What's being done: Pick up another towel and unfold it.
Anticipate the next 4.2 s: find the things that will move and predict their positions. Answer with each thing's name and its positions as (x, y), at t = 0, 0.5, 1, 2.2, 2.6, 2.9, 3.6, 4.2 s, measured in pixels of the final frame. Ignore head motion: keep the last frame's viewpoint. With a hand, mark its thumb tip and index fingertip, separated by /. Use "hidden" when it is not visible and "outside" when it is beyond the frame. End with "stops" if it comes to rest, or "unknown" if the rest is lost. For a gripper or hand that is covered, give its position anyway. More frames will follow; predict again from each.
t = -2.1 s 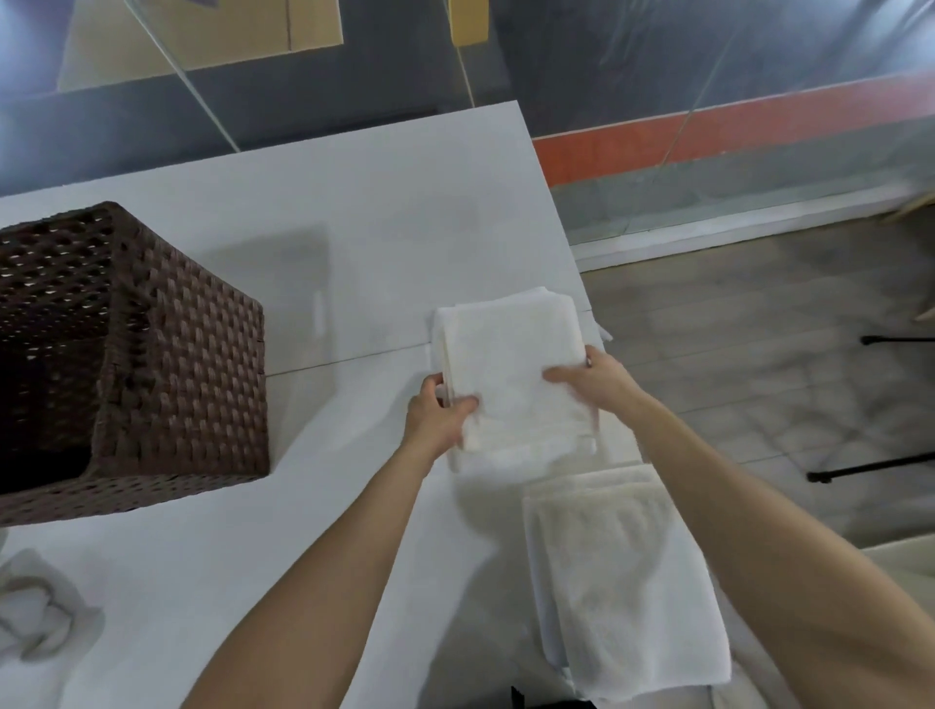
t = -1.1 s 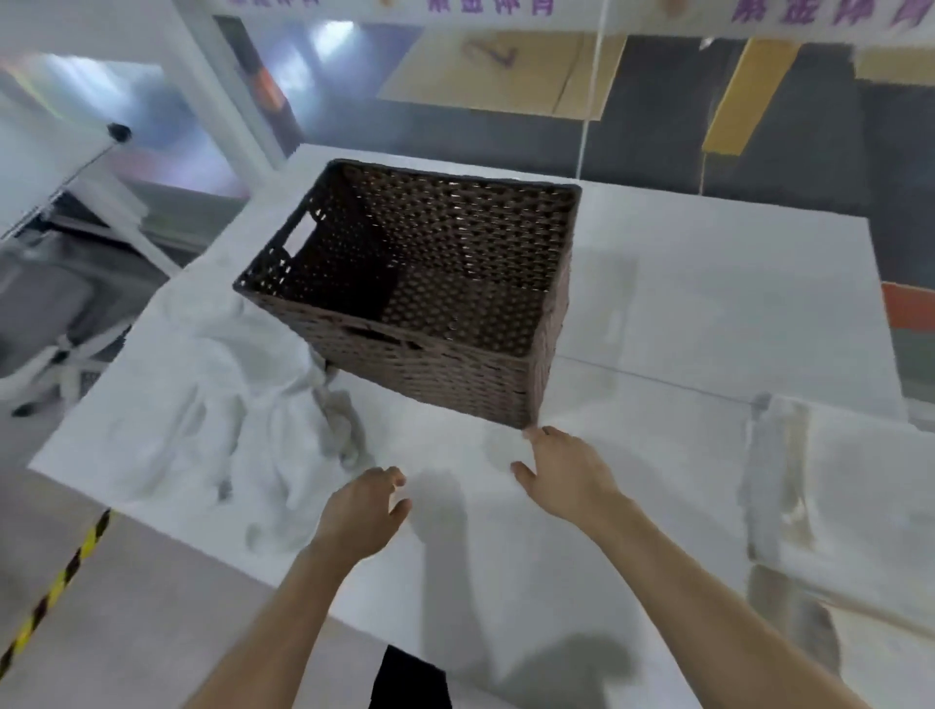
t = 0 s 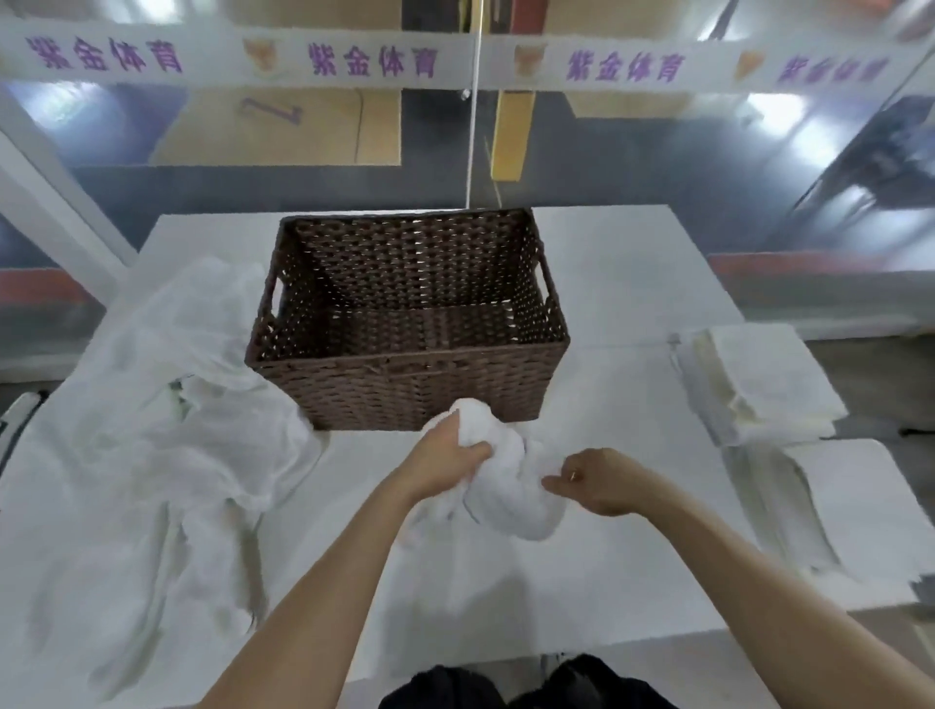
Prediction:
white towel: (497, 475) (587, 447) (659, 388) (608, 264) (644, 312) (671, 357) (710, 368) (724, 380)
left hand: (493, 447)/(485, 424) (638, 382)/(632, 364) (605, 281)/(601, 307) outside/(657, 31) (617, 144)/(642, 145) (648, 250)/(662, 241) (671, 374)/(636, 376) (657, 404)/(643, 410)
right hand: (544, 475)/(563, 475) (674, 386)/(697, 394) (775, 315)/(797, 319) (783, 233)/(766, 218) (766, 189)/(762, 176) (762, 202)/(773, 185) (823, 221)/(836, 211) (851, 238)/(848, 230)

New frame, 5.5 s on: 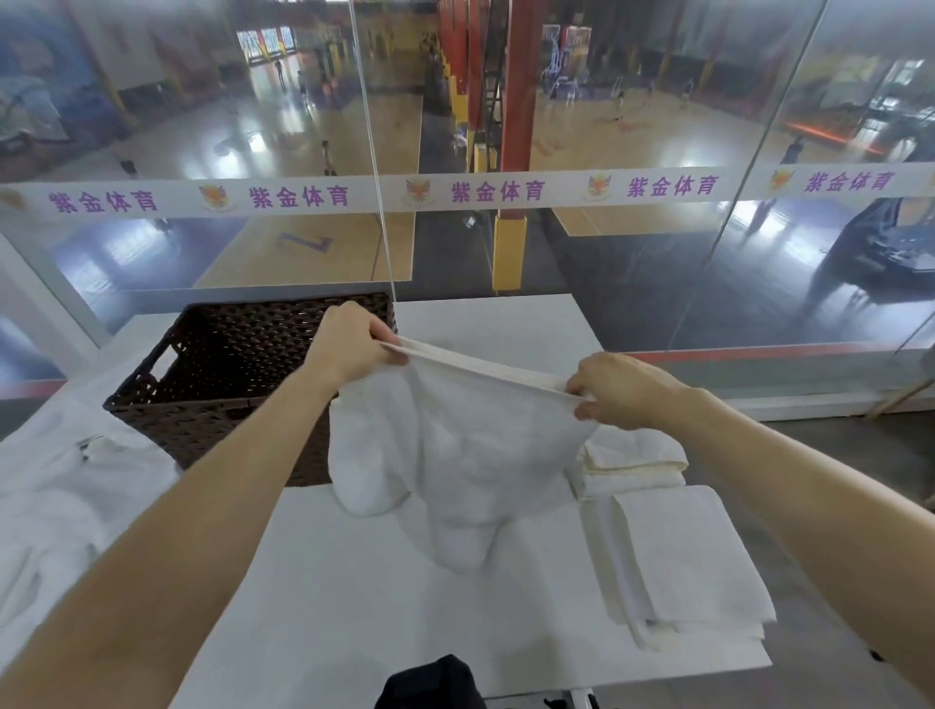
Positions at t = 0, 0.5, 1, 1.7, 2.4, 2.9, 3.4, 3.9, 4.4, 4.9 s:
white towel: (460, 439) (459, 410) (471, 376) (471, 369) (362, 381) (338, 408) (399, 386) (401, 386) (421, 389) (429, 353)
left hand: (406, 362)/(400, 351) (358, 298)/(359, 292) (334, 261)/(324, 260) (334, 282)/(334, 265) (342, 242)/(356, 245) (309, 256)/(321, 253) (279, 254)/(292, 259) (296, 236)/(312, 243) (350, 251)/(361, 264) (403, 260)/(400, 240)
right hand: (576, 408)/(575, 404) (569, 383)/(601, 368) (594, 256)/(611, 277) (593, 274)/(620, 281) (501, 315)/(533, 306) (342, 368)/(384, 352) (456, 337)/(439, 293) (497, 339)/(498, 348) (448, 309)/(451, 309) (451, 240)/(463, 239)

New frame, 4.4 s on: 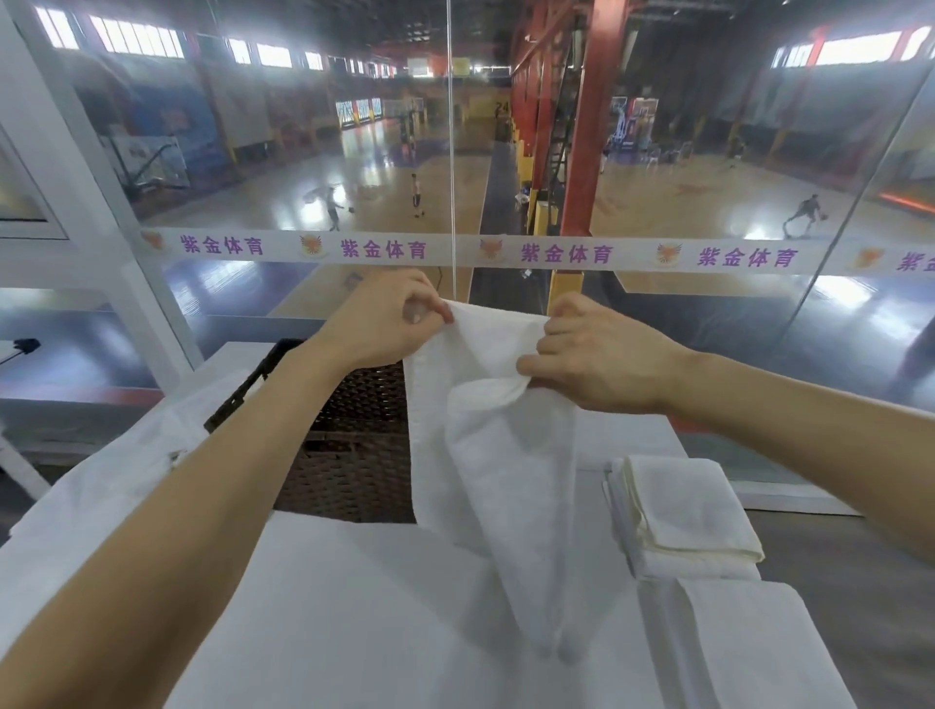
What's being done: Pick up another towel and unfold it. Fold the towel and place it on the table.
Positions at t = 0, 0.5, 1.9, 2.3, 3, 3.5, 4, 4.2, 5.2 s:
white towel: (497, 446) (507, 412) (458, 647) (456, 656) (451, 657) (460, 627) (512, 626) (520, 645) (523, 601)
left hand: (445, 312)/(452, 324) (492, 325)/(490, 306) (334, 604)/(332, 563) (420, 646)/(423, 604) (366, 632)/(328, 650) (398, 594)/(372, 577) (463, 615)/(437, 618) (488, 606)/(465, 630) (481, 627)/(480, 540)
right hand: (530, 373)/(532, 372) (538, 310)/(548, 308) (565, 631)/(600, 603) (483, 627)/(499, 586) (499, 639)/(516, 592) (477, 606)/(475, 616) (557, 607)/(568, 620) (566, 631)/(574, 638) (570, 610)/(570, 581)

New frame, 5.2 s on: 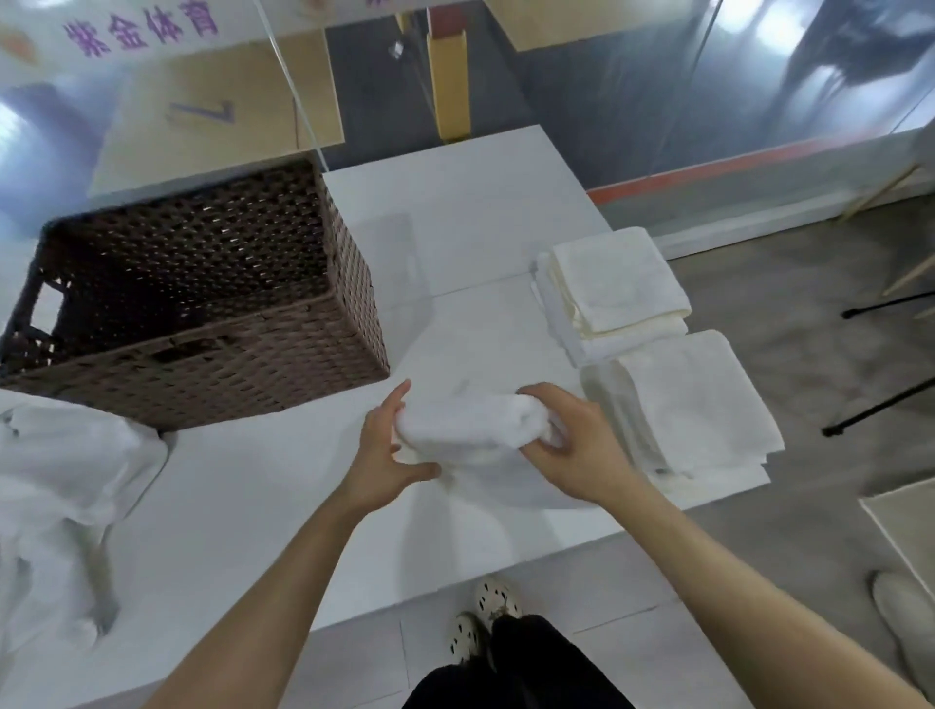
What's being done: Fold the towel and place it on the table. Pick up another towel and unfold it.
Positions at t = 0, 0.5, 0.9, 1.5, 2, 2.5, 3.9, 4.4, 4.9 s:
white towel: (475, 436) (572, 346) (631, 272) (618, 278) stops
white towel: (88, 465) (88, 465) (88, 465) (88, 465) (88, 465) (88, 465) (5, 459) outside (256, 387)
left hand: (440, 470)/(415, 389) (526, 280)/(519, 289) (591, 261)/(593, 261) (602, 289)/(591, 240) (601, 281)/(594, 266) (425, 386)/(418, 383) outside outside (108, 314)/(121, 243)
right hand: (523, 432)/(518, 406) (628, 324)/(623, 313) (675, 241)/(667, 245) (642, 250)/(646, 220) (644, 259)/(644, 245) (507, 346)/(503, 340) (51, 526)/(87, 437) (53, 395)/(51, 417) (14, 221)/(21, 229)

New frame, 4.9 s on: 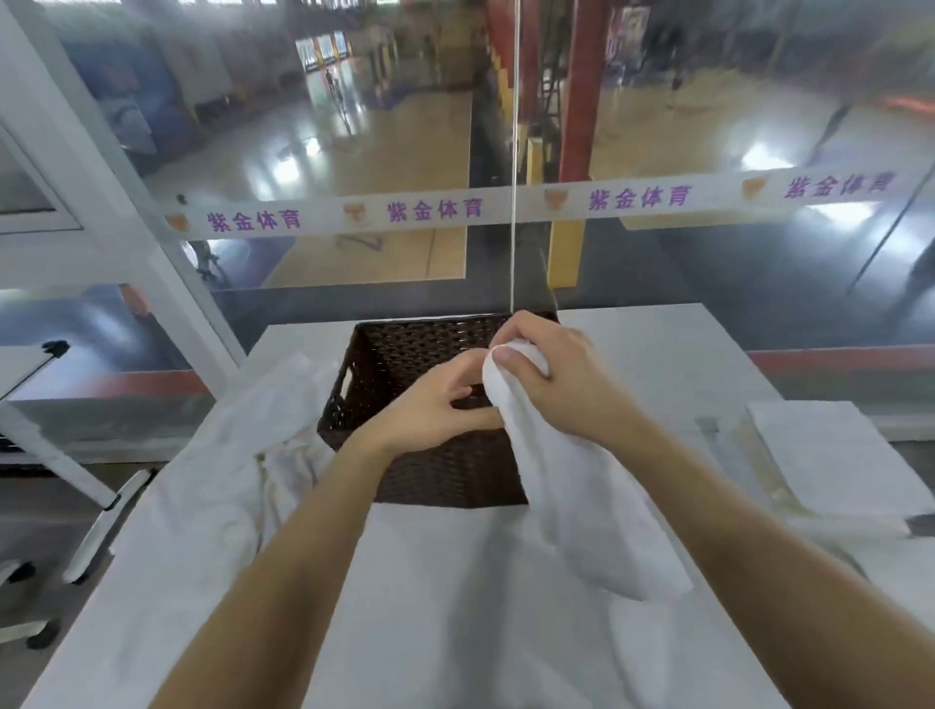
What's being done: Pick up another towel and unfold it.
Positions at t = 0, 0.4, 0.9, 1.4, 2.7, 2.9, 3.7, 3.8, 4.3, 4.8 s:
white towel: (584, 490) (636, 445) (609, 433) (509, 410) (501, 526) (531, 510) (560, 495) (572, 496) (582, 519) (569, 521)
left hand: (509, 412)/(515, 365) (611, 351)/(623, 357) (546, 292)/(503, 305) (408, 282)/(405, 293) (456, 472)/(452, 471) (456, 488)/(450, 496) (433, 456)/(398, 474) (434, 468)/(402, 485) (445, 504)/(417, 526) (433, 492)/(425, 478)
right hand: (499, 347)/(497, 352) (683, 393)/(683, 386) (718, 383)/(707, 387) (630, 404)/(554, 386) (482, 418)/(514, 419) (540, 419)/(573, 424) (665, 426)/(680, 434) (672, 424)/(682, 432) (691, 452)/(696, 455) (680, 469)/(704, 477)

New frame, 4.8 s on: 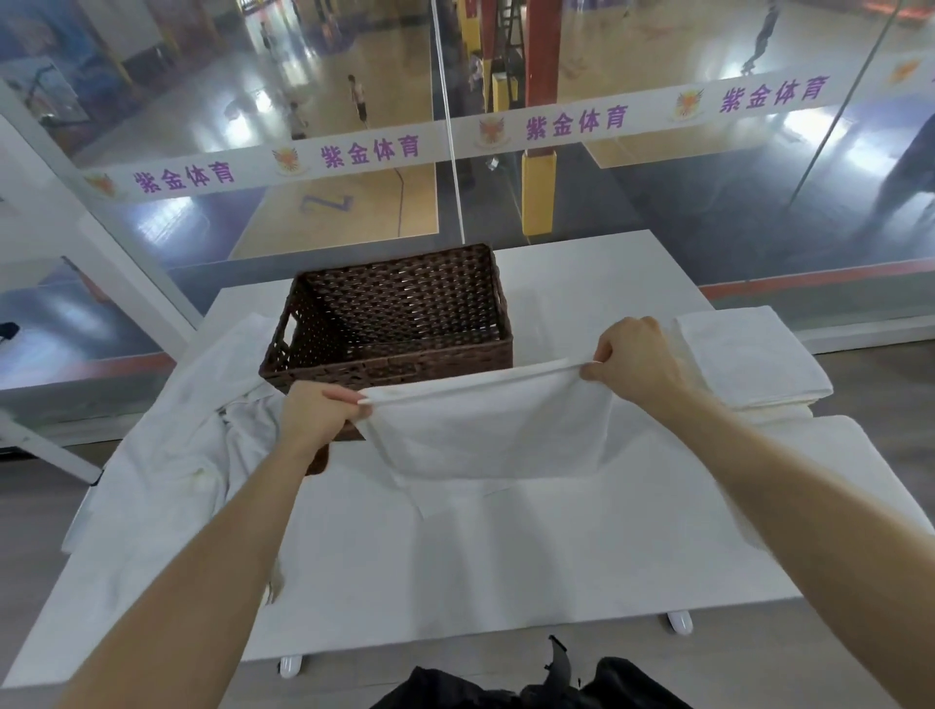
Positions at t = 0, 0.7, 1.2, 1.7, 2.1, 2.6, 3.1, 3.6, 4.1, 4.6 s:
white towel: (489, 427) (466, 371) (520, 366) (533, 395) (520, 392) (508, 397) (407, 404) (351, 415) (394, 448) (401, 423)
left hand: (371, 418)/(362, 406) (334, 334)/(335, 318) (365, 373)/(370, 365) (445, 442)/(440, 419) (452, 409)/(451, 420) (380, 360)/(379, 357) (372, 316)/(381, 315) (250, 313)/(250, 305) (281, 329)/(304, 337) (339, 333)/(341, 347)
right hand: (586, 371)/(605, 375) (587, 305)/(604, 317) (574, 265)/(596, 275) (546, 270)/(562, 266) (549, 272)/(568, 270) (588, 319)/(614, 317) (456, 407)/(475, 389) (390, 378)/(387, 330) (439, 413)/(451, 416) (397, 337)/(427, 342)

